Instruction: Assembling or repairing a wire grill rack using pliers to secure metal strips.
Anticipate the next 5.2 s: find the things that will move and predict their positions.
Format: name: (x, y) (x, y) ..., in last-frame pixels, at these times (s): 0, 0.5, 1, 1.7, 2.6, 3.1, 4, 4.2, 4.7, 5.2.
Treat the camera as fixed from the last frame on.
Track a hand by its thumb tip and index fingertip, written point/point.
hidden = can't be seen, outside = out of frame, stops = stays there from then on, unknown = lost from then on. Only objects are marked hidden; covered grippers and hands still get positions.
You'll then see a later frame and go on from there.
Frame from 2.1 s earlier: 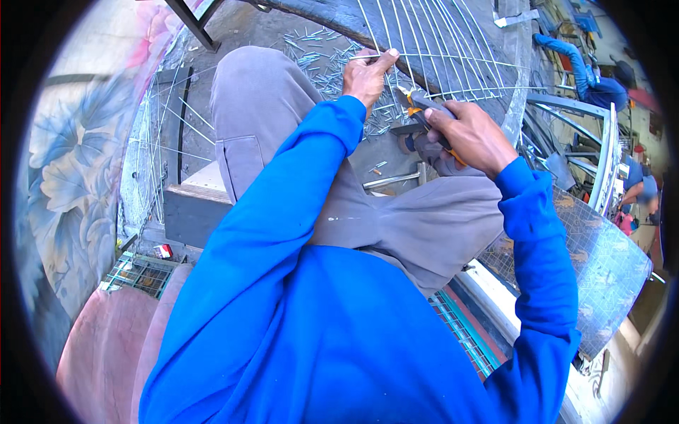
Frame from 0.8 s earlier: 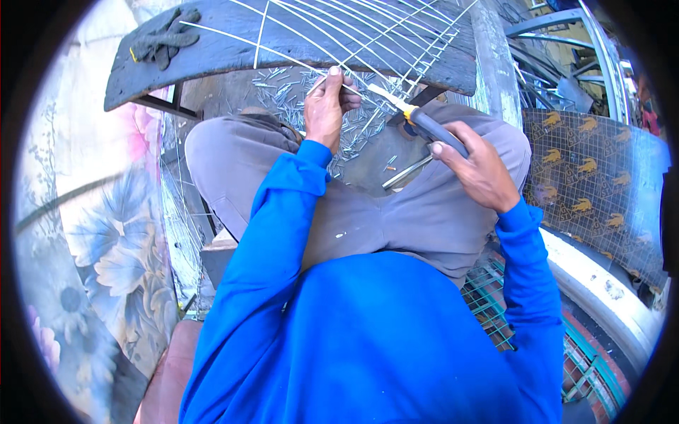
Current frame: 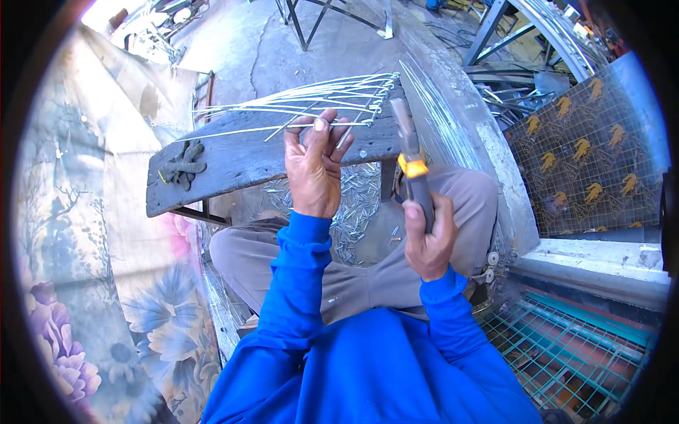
pliers with yellow and black handles: (414, 166) (416, 190) (410, 172) (380, 173) (390, 183) (384, 190) (363, 226) (370, 222) (368, 221) (363, 225)
wire grill rack: (313, 103) (317, 101) (307, 104) (298, 107) (302, 146) (313, 147) (316, 146) (315, 145) (313, 143) (302, 138)
left hand: (318, 126)/(311, 118) (321, 124)/(313, 117) (314, 132)/(307, 125) (304, 136)/(300, 130) (299, 197)/(305, 198) (315, 195)/(323, 196) (309, 195)/(326, 200) (308, 195)/(324, 199) (309, 194)/(323, 200) (296, 193)/(304, 198)
right hand: (406, 207)/(418, 198) (411, 223)/(421, 208) (402, 208)/(412, 202) (378, 207)/(390, 200) (394, 210)/(399, 214) (390, 214)/(394, 217) (382, 236)/(385, 245) (385, 237)/(384, 246) (380, 238)/(379, 248) (377, 239)/(378, 248)

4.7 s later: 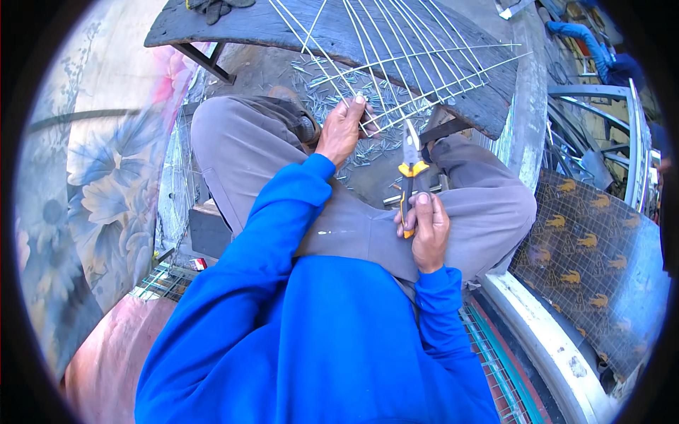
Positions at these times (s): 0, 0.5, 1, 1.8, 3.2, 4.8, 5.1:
wire grill rack: (401, 51) (393, 38) (390, 35) (382, 21) (377, 31) (379, 23) (367, 35)
left hand: (360, 98)/(369, 113) (346, 89)/(350, 98) (345, 82)/(345, 89) (283, 62)/(267, 67) (294, 27)/(290, 24) (304, 36)/(300, 33) (298, 45)/(292, 43)
right hand: (417, 196)/(405, 203) (413, 194)/(403, 201) (405, 194)/(400, 202) (404, 191)/(396, 196) (400, 187)/(392, 197) outside outside

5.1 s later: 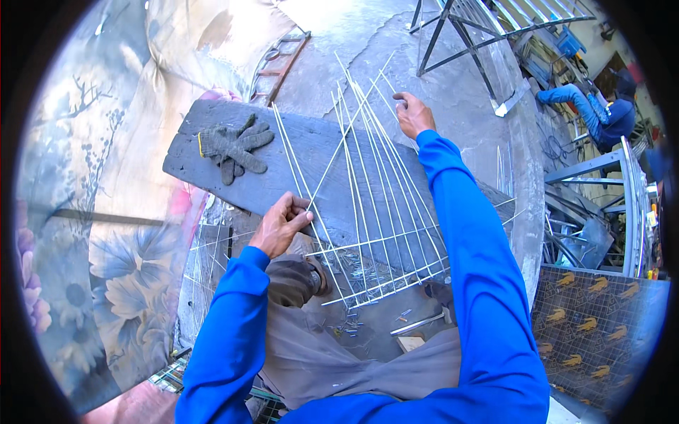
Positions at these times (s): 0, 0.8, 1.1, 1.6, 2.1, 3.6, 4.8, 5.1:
wire grill rack: (373, 196) (373, 194) (373, 193) (380, 198) (379, 205) (381, 207) stops
left hand: (311, 215)/(305, 209) (271, 191)/(273, 184) (255, 169)/(259, 162) (257, 166)/(259, 158) (259, 153)/(257, 141) (332, 154)/(338, 123) (349, 188)/(348, 176) (349, 202)/(351, 188)
right hand: (399, 106)/(395, 100) (400, 97)/(401, 88) (406, 84)/(400, 71) (419, 100)/(421, 97) (428, 120)/(432, 117) (427, 127)/(433, 126) (444, 174)/(449, 169) (448, 184)/(453, 177)

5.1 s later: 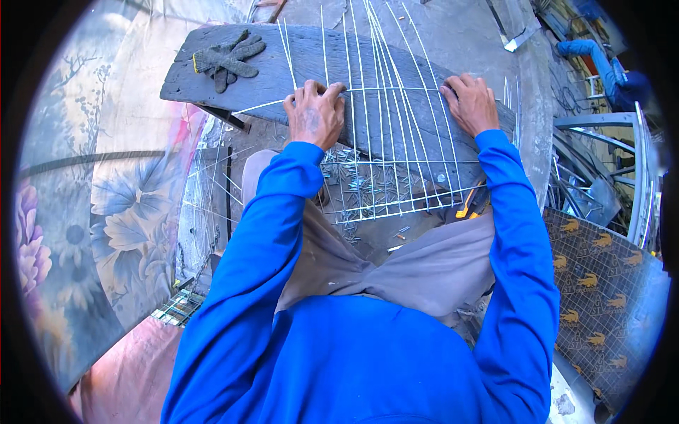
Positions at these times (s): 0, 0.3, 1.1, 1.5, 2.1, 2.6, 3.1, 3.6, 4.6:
pliers with yellow and black handles: (472, 200) (472, 200) (472, 200) (472, 200) (487, 174) stops
wire grill rack: (377, 111) (378, 115) (374, 113) (371, 119) (369, 94) (366, 87) (372, 84) (373, 83) (381, 91)
left hand: (339, 100)/(342, 88) (338, 113)/(339, 99) (346, 128)/(342, 104) (375, 236)/(378, 236) (334, 169)/(339, 172) (327, 162)/(339, 165) (330, 162)/(343, 165) (330, 161)/(345, 163) (312, 127)/(304, 108)
right hand: (443, 89)/(449, 85) (443, 101)/(449, 96) (447, 112)/(452, 104) (458, 130)/(462, 121) (470, 200)/(481, 203) (374, 118)/(383, 115) (318, 92)/(336, 85) (325, 89)/(341, 87) (484, 177)/(505, 175)

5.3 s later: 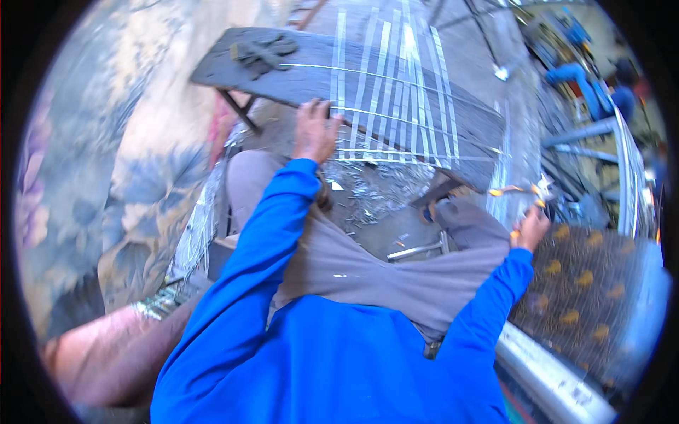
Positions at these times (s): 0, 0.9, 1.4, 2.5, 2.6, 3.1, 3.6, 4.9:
pliers with yellow and black handles: (534, 195) (287, 28) (262, 49) stops
wire grill rack: (390, 95) (421, 78) (385, 88) (384, 85) (386, 86) (386, 86) (387, 89) (395, 90)
left hand: (337, 116)/(327, 102) (368, 133)/(364, 113) (353, 161)/(330, 104) (339, 164)/(331, 106) (345, 170)/(341, 106) (366, 161)/(362, 106) (361, 159)/(363, 110) (388, 155)/(387, 116)
right hand: (531, 206)/(527, 211) (278, 43)/(283, 44) (402, 102)/(406, 101) (395, 136)/(402, 118) (396, 136)/(403, 118) (375, 164)/(393, 111) (382, 159)/(390, 116) (403, 157)/(419, 123)

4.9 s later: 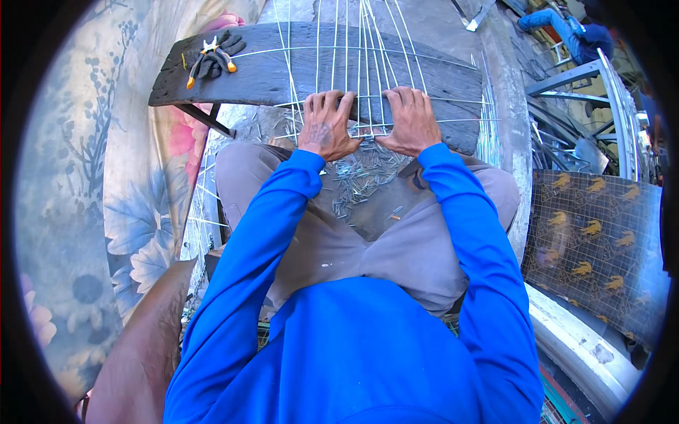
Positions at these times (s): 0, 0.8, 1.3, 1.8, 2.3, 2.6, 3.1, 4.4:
wire grill rack: (355, 64) (356, 67) (355, 65) (358, 71) (357, 71) (359, 69) (358, 71) (386, 29)
left hand: (361, 133)/(352, 93) (359, 132)/(352, 94) (362, 132)/(356, 93) (363, 136)/(358, 96) (366, 137)/(358, 95) (367, 143)/(354, 100) (307, 85)/(284, 76) (282, 3)/outside
right hand: (378, 132)/(387, 93) (378, 129)/(390, 95) (377, 129)/(389, 93) (383, 135)/(393, 100) (382, 133)/(392, 97) (389, 147)/(396, 103) (413, 124)/(422, 106) (442, 89)/(457, 78)

